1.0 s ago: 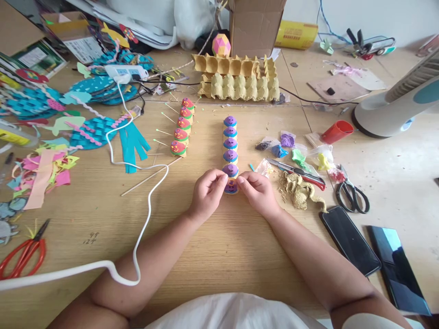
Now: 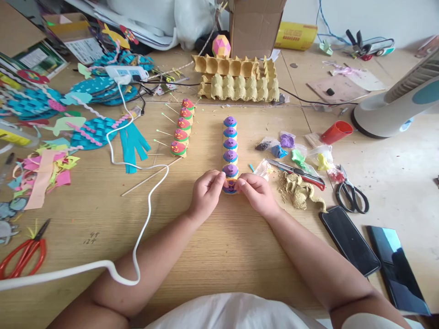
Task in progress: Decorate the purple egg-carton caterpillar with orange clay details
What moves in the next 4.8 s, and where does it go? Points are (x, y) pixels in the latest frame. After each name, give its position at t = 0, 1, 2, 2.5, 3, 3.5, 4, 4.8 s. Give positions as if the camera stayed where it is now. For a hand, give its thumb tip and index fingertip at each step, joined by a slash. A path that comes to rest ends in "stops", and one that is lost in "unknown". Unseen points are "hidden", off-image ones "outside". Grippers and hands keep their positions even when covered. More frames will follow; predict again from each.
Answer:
left hand: (224, 172)/(225, 187) (227, 176)/(227, 191) (229, 176)/(229, 176) (234, 181)/(231, 169) (231, 179)/(230, 178) (232, 179)/(231, 181) (233, 179)/(232, 181) (237, 183)/(236, 179)
right hand: (238, 180)/(238, 192) (238, 179)/(239, 198) (238, 177)/(239, 180) (236, 178)/(238, 178) (235, 181)/(236, 176) (237, 179)/(239, 178) (241, 175)/(241, 181) (240, 175)/(242, 182)

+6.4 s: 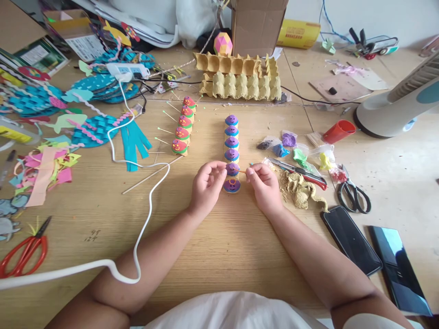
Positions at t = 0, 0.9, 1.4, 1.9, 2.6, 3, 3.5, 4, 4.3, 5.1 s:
left hand: (225, 169)/(225, 166) (227, 172)/(227, 165) (224, 173)/(225, 170) (227, 172)/(231, 176) (229, 172)/(232, 176) (222, 167)/(228, 169) (231, 174)/(237, 177) (230, 172)/(233, 171) stops

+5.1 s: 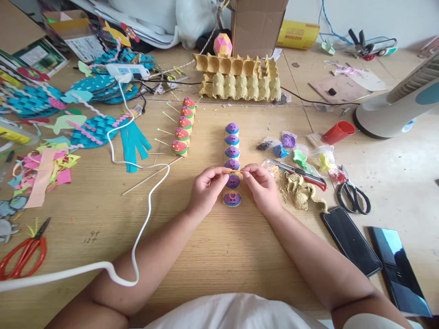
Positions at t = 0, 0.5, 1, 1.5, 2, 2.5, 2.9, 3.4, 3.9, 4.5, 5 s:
left hand: (228, 175)/(230, 171) (228, 173)/(228, 174) (232, 177)/(233, 178) (232, 176)/(233, 178) (230, 174)/(231, 172) (230, 174)/(231, 172) (235, 180)/(232, 166) (236, 180)/(236, 180) (231, 176)/(232, 175) (235, 179)/(234, 174) (233, 176)/(234, 176)
right hand: (243, 172)/(242, 174) (243, 174)/(242, 169) (234, 181)/(236, 179) (238, 177)/(240, 178) (245, 172)/(240, 186) (244, 173)/(240, 181) (245, 173)/(238, 187) (244, 175)/(241, 191) (235, 181)/(235, 172) (237, 178)/(236, 176) (238, 176)/(236, 178)

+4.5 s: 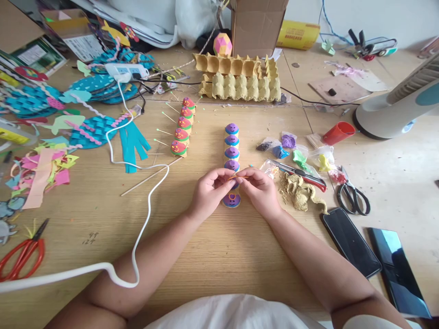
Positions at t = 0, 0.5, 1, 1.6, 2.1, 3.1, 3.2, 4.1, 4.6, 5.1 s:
left hand: (235, 180)/(234, 175) (232, 177)/(233, 177) (231, 175)/(233, 185) (227, 172)/(230, 183) (228, 173)/(232, 182) (224, 171)/(231, 181) (221, 170)/(231, 181) (225, 171)/(231, 181) (230, 174)/(231, 182) (224, 172)/(231, 183)
right hand: (237, 179)/(236, 176) (237, 177)/(235, 179) (240, 175)/(240, 187) (238, 177)/(235, 173) (237, 178)/(236, 175) (239, 176)/(239, 177) (239, 176)/(239, 179) (241, 174)/(240, 180) (238, 176)/(238, 180) (236, 180)/(236, 170)

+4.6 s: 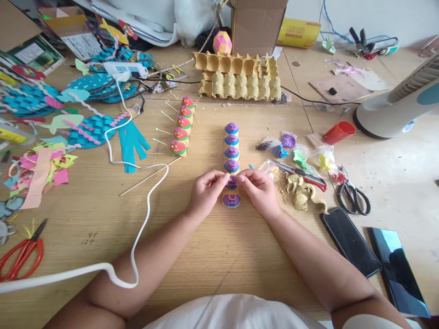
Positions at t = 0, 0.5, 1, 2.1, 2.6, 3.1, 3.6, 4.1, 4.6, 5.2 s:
right hand: (238, 176)/(237, 180) (236, 180)/(235, 170) (233, 183)/(233, 180) (236, 178)/(237, 178) (239, 176)/(239, 177) (237, 177)/(237, 178) stops

